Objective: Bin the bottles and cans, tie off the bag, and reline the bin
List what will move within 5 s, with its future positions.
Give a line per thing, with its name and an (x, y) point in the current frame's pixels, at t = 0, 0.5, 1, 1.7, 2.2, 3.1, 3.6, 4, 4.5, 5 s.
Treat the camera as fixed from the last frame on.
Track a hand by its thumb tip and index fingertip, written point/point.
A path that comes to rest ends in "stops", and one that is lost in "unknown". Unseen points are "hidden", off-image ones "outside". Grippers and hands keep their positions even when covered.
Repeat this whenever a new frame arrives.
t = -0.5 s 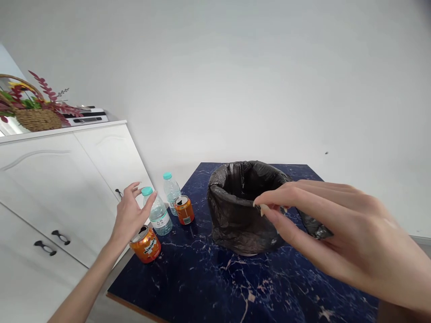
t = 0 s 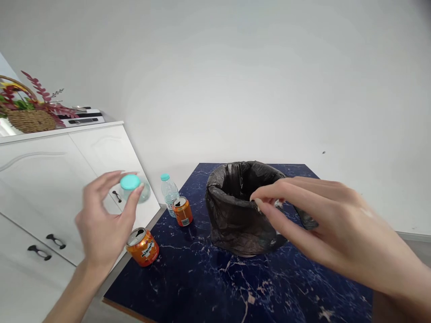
clear water bottle with teal cap: (166, 201) hidden (260, 166) (247, 185) (271, 188) stops
clear water bottle with teal cap: (170, 195) (170, 195) (170, 195) (170, 195) (170, 195) (179, 140) (247, 160) (237, 174) (243, 181) (245, 181)
right hand: (268, 208)/(257, 205) (265, 162)/(257, 158) (265, 156)/(256, 158) (261, 164)/(258, 160) (265, 158)/(260, 158) (261, 161)/(256, 159) (263, 161)/(257, 157) (264, 161)/(258, 157) (267, 157)/(257, 156) (267, 156)/(260, 153)

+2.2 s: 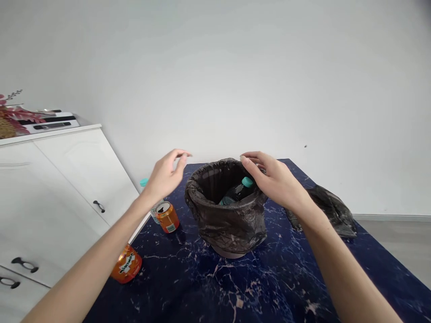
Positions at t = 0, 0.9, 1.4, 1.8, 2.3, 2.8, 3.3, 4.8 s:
clear water bottle with teal cap: (152, 208) (143, 145) (210, 165) (211, 177) (222, 183) stops
orange soda can: (168, 218) (168, 218) (168, 218) (168, 218) (168, 218) (168, 218) (168, 218) (242, 184)
left hand: (188, 156)/(191, 156) (135, 139)/(121, 123) (207, 141)/(206, 122) (217, 160)/(219, 150) (238, 163)/(238, 149) (216, 154)/(219, 144) (181, 205)/(178, 193) (252, 190)/(243, 142)
right hand: (242, 158)/(239, 157) (238, 161)/(235, 159) (240, 161)/(236, 157) (241, 161)/(237, 156) (244, 157)/(237, 155) (244, 156)/(239, 153) (237, 162)/(228, 160) (256, 150)/(246, 150)

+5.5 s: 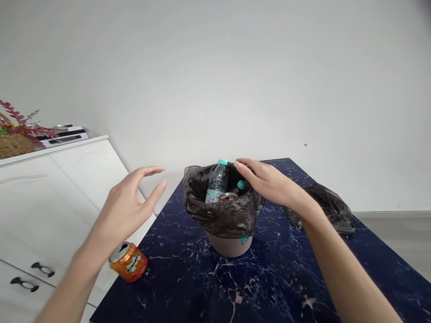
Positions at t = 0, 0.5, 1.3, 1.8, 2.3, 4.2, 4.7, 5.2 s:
black bin liner bag: (224, 212) (224, 212) (224, 212) (224, 212) (225, 211) (221, 183) (230, 183) (227, 181)
orange soda can: (129, 262) (168, 220) (212, 173) (224, 199) stops
right hand: (235, 164)/(231, 163) (231, 171)/(230, 166) (236, 168)/(230, 166) (251, 155)/(245, 161) (250, 162)/(249, 163) (288, 152)/(295, 144) (263, 182)/(264, 178) (248, 186)/(236, 173)

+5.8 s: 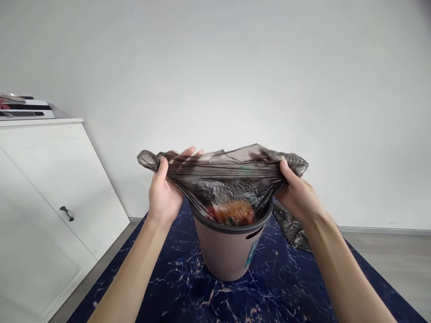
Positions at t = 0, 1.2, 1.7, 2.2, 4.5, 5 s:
black bin liner bag: (228, 184) (230, 197) (228, 200) (230, 199) (234, 208) (241, 207)
left hand: (165, 152)/(184, 152) (213, 183)/(218, 194) (212, 188)/(214, 197) (214, 184)/(227, 189) (254, 245)/(218, 173) (228, 220)/(230, 205)
right hand: (280, 158)/(264, 157) (251, 175)/(245, 181) (238, 187)/(238, 200) unknown

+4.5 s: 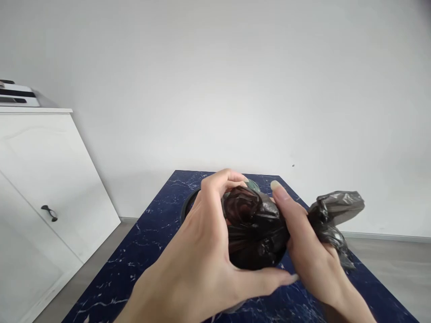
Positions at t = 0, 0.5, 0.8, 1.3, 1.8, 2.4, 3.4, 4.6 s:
black bin liner bag: (257, 229) (261, 226) (259, 231) (253, 231) (254, 226) (246, 232) (234, 224) (262, 256)
left hand: (290, 286)/(241, 185) (247, 241)/(250, 224) (247, 227)/(254, 241) (231, 214)/(241, 213) (262, 234)/(260, 219) (252, 202)/(243, 227) (201, 176)/(194, 192) (268, 228)/(268, 244)
right hand: (272, 193)/(239, 211) (270, 203)/(267, 228) (269, 224)/(272, 248) (276, 221)/(265, 228) (289, 208)/(282, 211) (266, 217)/(266, 220) (272, 204)/(276, 199) (253, 221)/(245, 220)

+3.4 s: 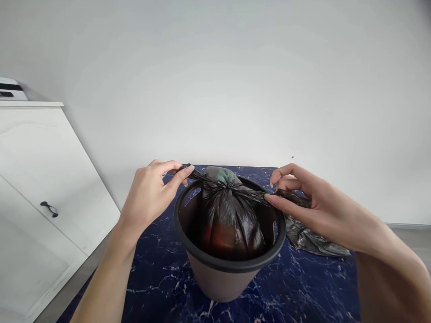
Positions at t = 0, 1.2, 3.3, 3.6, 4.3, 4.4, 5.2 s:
black bin liner bag: (229, 215) (257, 247) hidden outside outside outside outside
left hand: (194, 167)/(187, 184) (260, 218)/(260, 234) (254, 278)/(258, 242) (254, 255)/(251, 229) (256, 254)/(249, 227) (257, 254)/(249, 227) (229, 263)/(239, 224)
right hand: (267, 194)/(272, 189) (247, 212)/(239, 211) unknown

